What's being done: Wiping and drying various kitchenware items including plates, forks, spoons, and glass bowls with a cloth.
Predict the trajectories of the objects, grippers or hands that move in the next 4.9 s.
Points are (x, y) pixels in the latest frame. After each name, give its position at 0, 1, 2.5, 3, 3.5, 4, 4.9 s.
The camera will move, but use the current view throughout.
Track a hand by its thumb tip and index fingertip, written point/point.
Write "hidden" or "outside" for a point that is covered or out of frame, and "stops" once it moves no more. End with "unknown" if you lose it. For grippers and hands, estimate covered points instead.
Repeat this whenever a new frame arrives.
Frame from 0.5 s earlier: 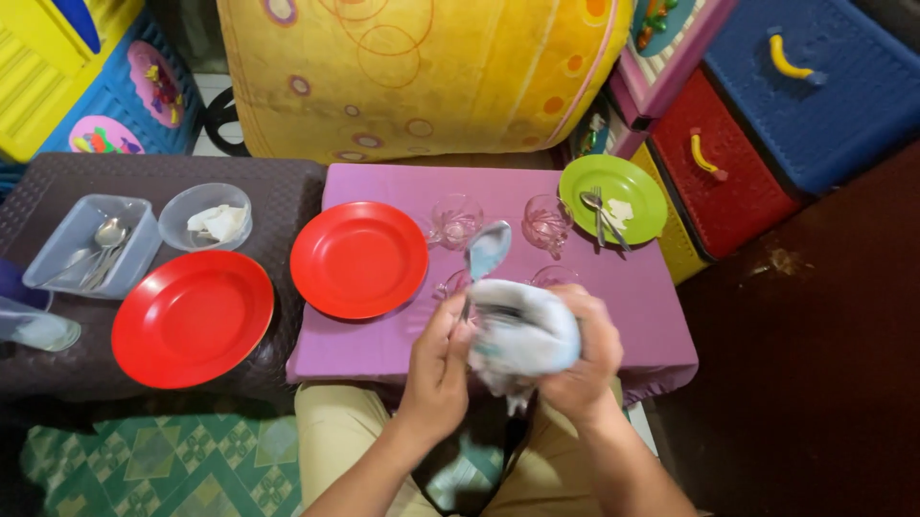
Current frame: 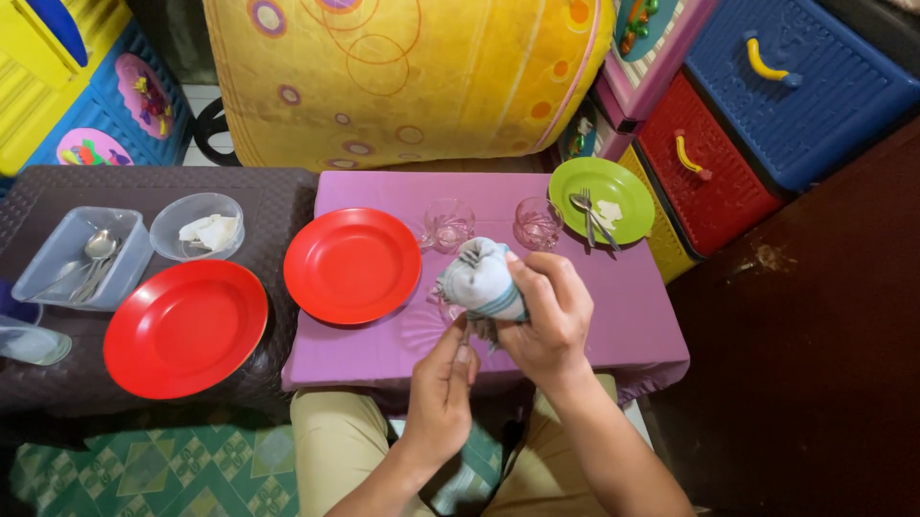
metal spoon: (467, 325) (484, 258) (448, 291) (449, 259) (482, 235) hidden hidden
white cloth with blue stripes: (483, 284) (466, 305) (479, 257) (522, 226) (465, 294) (462, 276) (500, 272)
left hand: (465, 352)/(480, 311) (451, 344)/(458, 369) (442, 319)/(468, 305) (426, 320)/(442, 287) (454, 326)/(474, 321) (450, 334)/(459, 360) (466, 352)/(479, 325)
right hand: (518, 279)/(516, 261) (492, 322)/(486, 277) (492, 258)/(498, 230) (536, 237)/(543, 205) (465, 313)/(458, 280) (455, 290)/(468, 241) (472, 276)/(484, 259)

